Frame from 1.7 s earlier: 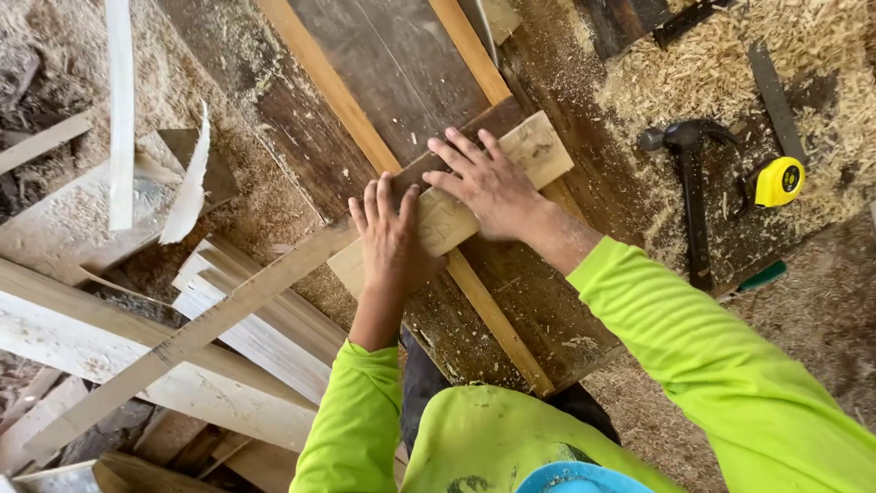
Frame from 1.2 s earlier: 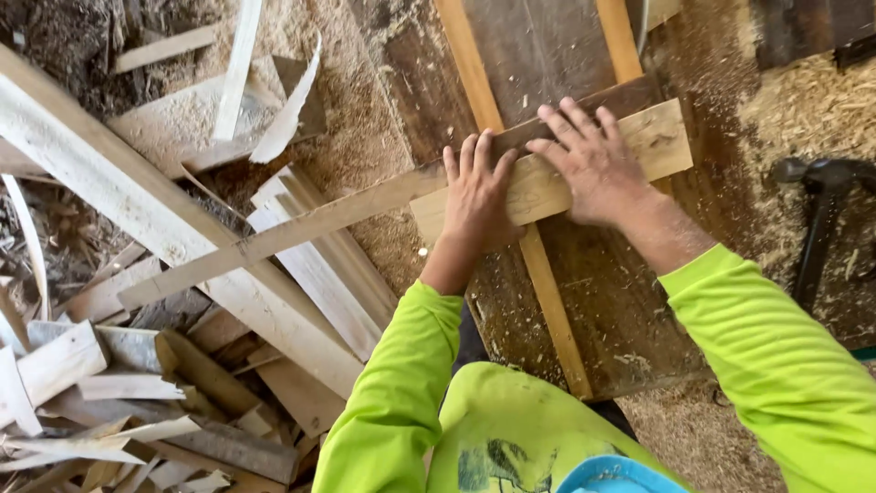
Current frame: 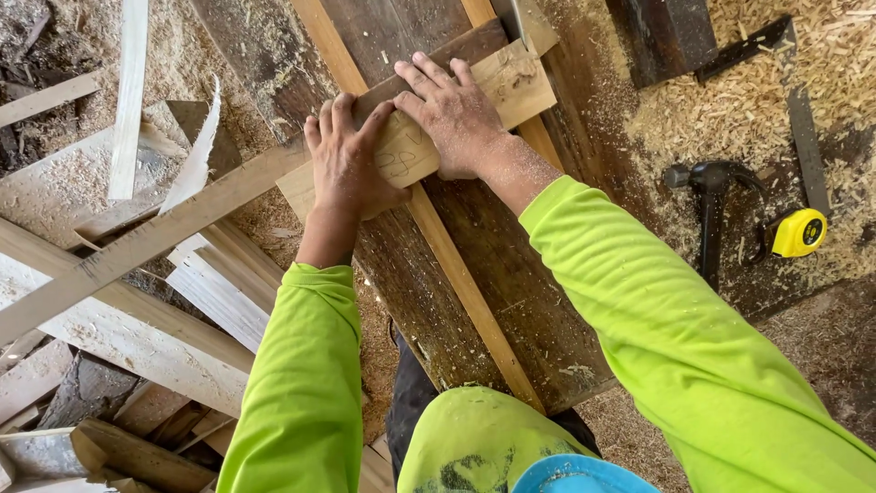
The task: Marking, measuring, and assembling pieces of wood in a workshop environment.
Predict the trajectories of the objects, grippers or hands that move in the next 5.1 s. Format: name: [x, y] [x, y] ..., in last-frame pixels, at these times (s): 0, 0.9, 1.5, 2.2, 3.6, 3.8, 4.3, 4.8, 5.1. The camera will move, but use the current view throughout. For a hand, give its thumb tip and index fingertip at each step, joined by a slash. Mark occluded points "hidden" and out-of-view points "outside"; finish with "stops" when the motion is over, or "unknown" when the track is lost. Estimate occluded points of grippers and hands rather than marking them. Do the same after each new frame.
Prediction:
pale wood plank with pencil scribble: [418, 134] [395, 75] [488, 237] [472, 376] [497, 176] [510, 162] [470, 179] [450, 164] [452, 153]
wooden saw sled with two rails and a long crossbar: [404, 48] outside [465, 135] [464, 246] [464, 246] [464, 246] [464, 246] [460, 180] [461, 173]
left hand: [403, 195]/[388, 103] [385, 134]/[366, 34] [475, 281]/[458, 203] [330, 341]/[364, 291] [386, 222]/[376, 222] [382, 213]/[340, 198] [479, 257]/[484, 159] [460, 245]/[462, 133] [459, 235]/[462, 121]
right hand: [439, 162]/[400, 93] [429, 111]/[381, 28] [501, 240]/[472, 193] [568, 467]/[548, 379] [613, 115]/[619, 115] [612, 113]/[618, 112] [577, 144]/[581, 134] [507, 191]/[477, 148] [501, 194]/[475, 140]

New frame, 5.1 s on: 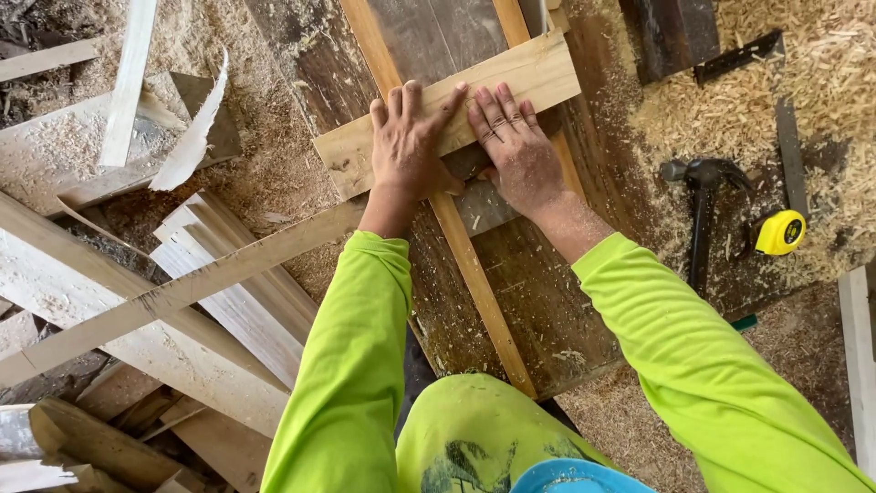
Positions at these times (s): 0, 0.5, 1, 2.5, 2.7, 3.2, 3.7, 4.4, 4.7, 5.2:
pale wood plank with pencil scribble: [448, 115] [434, 95] [426, 69] [483, 203] [481, 203] [480, 202] [477, 189] [474, 188] [495, 265] [370, 401]
wooden saw sled with two rails and a long crossbar: [458, 123] [448, 104] [443, 75] [481, 143] stops
bunch of small wood offcuts: [557, 14] hidden hidden outside outside [569, 43] [613, 172] [688, 230] hidden hidden
left hand: [451, 196]/[460, 81] [441, 178]/[446, 61] [433, 148]/[439, 25] [499, 257]/[505, 163] [498, 256]/[500, 162] [497, 254]/[501, 162] [498, 250]/[504, 152] [497, 226]/[501, 166] [500, 308]/[509, 263] [400, 453]/[353, 437]
right hand: [491, 161]/[470, 102] [478, 143]/[459, 81] [474, 111]/[452, 48] outside outside [576, 44]/[580, 8] [596, 151]/[626, 123] [725, 208]/[722, 207] [711, 188]/[684, 164] [497, 303]/[503, 278]

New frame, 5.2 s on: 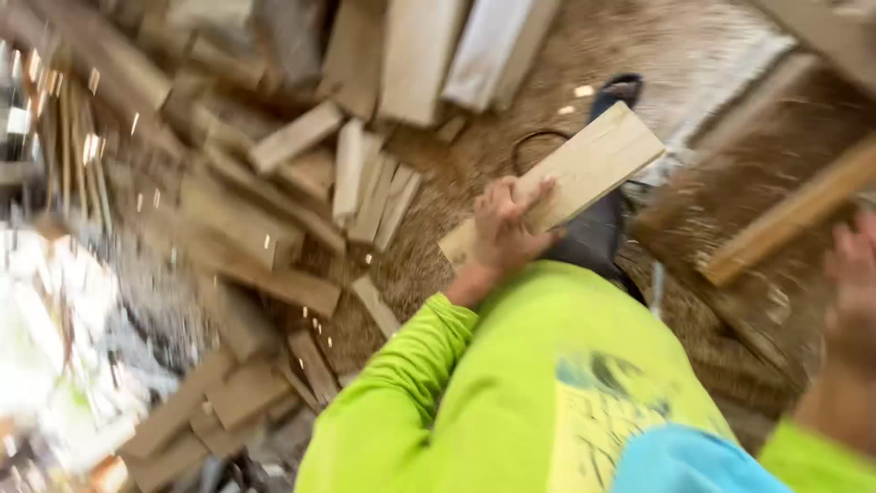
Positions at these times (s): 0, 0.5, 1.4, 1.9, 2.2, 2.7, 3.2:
pale wood plank with pencil scribble: [553, 188] [372, 300] [289, 314] hidden hidden hidden hidden
pale wood plank with wavy pencil mark: hidden hidden hidden [828, 82] [828, 82] [828, 82] [595, 208]
pale wood plank with dark streak and knot: hidden hidden hidden [862, 164] [862, 164] [862, 164] [601, 299]
left hand: [558, 246]/[547, 193] [385, 304]/[349, 289] [345, 343]/[344, 358] [358, 280]/[340, 270] [559, 321]/[563, 282] [624, 325]/[630, 298] [633, 275]/[640, 258]
right hand: [847, 254]/[855, 245] [702, 368]/[701, 377] [570, 329]/[576, 329] [613, 354]/[602, 350] [605, 463]/[590, 458] [621, 387]/[614, 384] [613, 311]/[611, 312]

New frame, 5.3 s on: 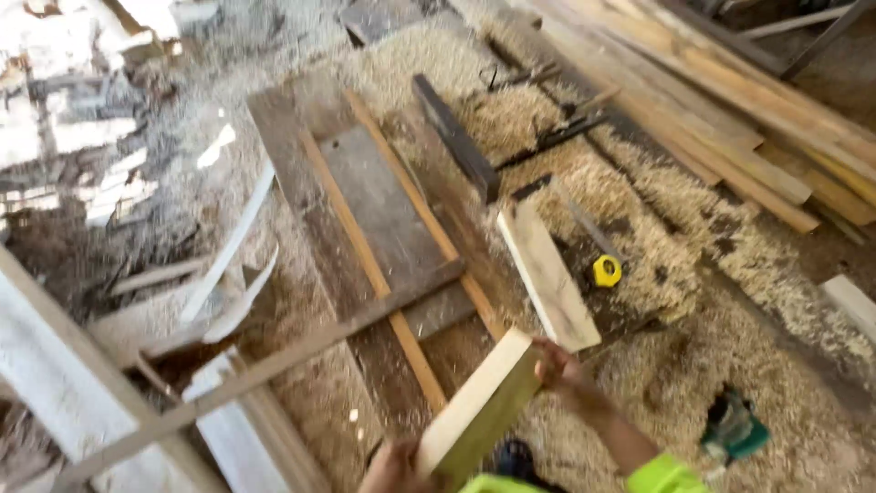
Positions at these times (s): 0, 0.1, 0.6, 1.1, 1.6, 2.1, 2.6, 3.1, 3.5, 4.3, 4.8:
pale wood plank with wavy pencil mark: [479, 411] [463, 378] [433, 334] [419, 316] [433, 290] [405, 249] [410, 283] [400, 286] [413, 283] [419, 278] [400, 256]
wooden saw sled with two rails and a long crossbar: [401, 253] [401, 253] [401, 253] [401, 253] [401, 253] [401, 253] [401, 253] [401, 253] [379, 201] [402, 195] [387, 186]
right hand: [541, 351]/[523, 338] [543, 340]/[542, 346] [528, 311]/[529, 311] [497, 290]/[503, 296] [448, 314]/[459, 293] [465, 319]/[468, 316] [457, 324]/[454, 346] [454, 347]/[425, 298] [438, 321]/[411, 282] [423, 299]/[406, 265] [412, 271]/[389, 235]

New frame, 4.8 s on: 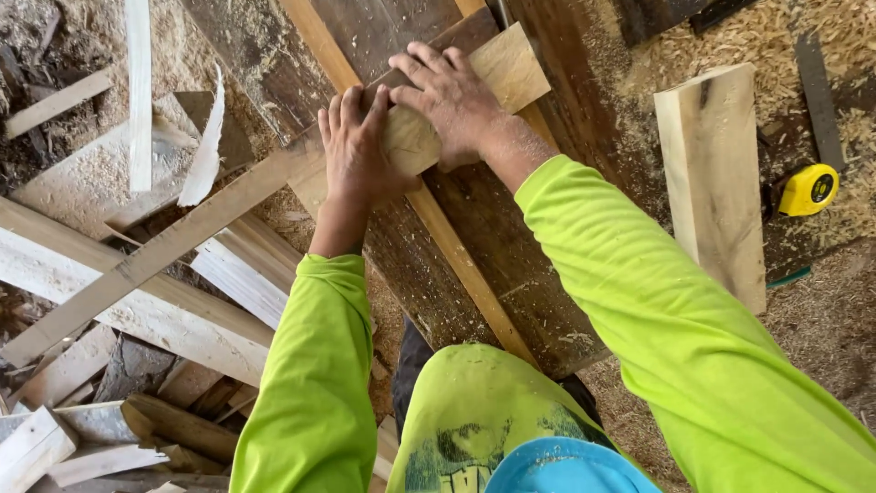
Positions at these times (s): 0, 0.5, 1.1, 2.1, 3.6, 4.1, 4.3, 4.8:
pale wood plank with wavy pencil mark: [418, 123] [405, 99] [395, 76] [534, 302] [504, 212] [515, 207] [508, 218] [469, 208]
wooden saw sled with two rails and a long crossbar: [400, 34] [382, 13] outside [472, 282] [472, 282] [472, 282] [472, 282] [479, 229]
left hand: [414, 181]/[379, 86] [401, 155]/[366, 56] [395, 133]/[356, 34] [535, 352]/[473, 293] [410, 271]/[391, 276] [518, 250]/[517, 187] [515, 250]/[518, 195] [500, 276]/[494, 176]
right hand: [447, 162]/[393, 90] [437, 137]/[378, 61] [430, 114]/[368, 39] [546, 445]/[594, 340] [606, 129]/[612, 132] [605, 146]/[616, 133] [593, 178]/[611, 149] [553, 216]/[517, 188]

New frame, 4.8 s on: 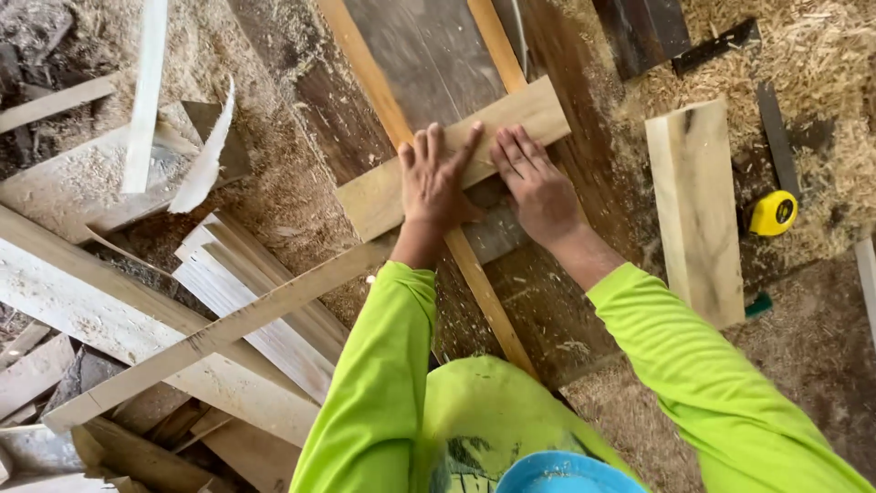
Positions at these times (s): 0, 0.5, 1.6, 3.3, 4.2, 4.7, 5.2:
pale wood plank with wavy pencil mark: [453, 159] [443, 104] [439, 78] hidden hidden hidden hidden
pale wood plank with dark streak and knot: [697, 214] [697, 214] [697, 214] hidden [621, 287] [582, 268] [579, 234]
wooden saw sled with two rails and a long crossbar: [465, 157] [458, 105] [458, 84] [541, 118] stops
left hand: [478, 226]/[477, 125] [466, 172]/[466, 65] [467, 138]/[468, 25] outside [530, 299]/[494, 254] [514, 293]/[491, 284] [519, 289]/[514, 280]
right hand: [526, 172]/[496, 142] [505, 125]/[485, 86] [516, 88]/[488, 55] unknown

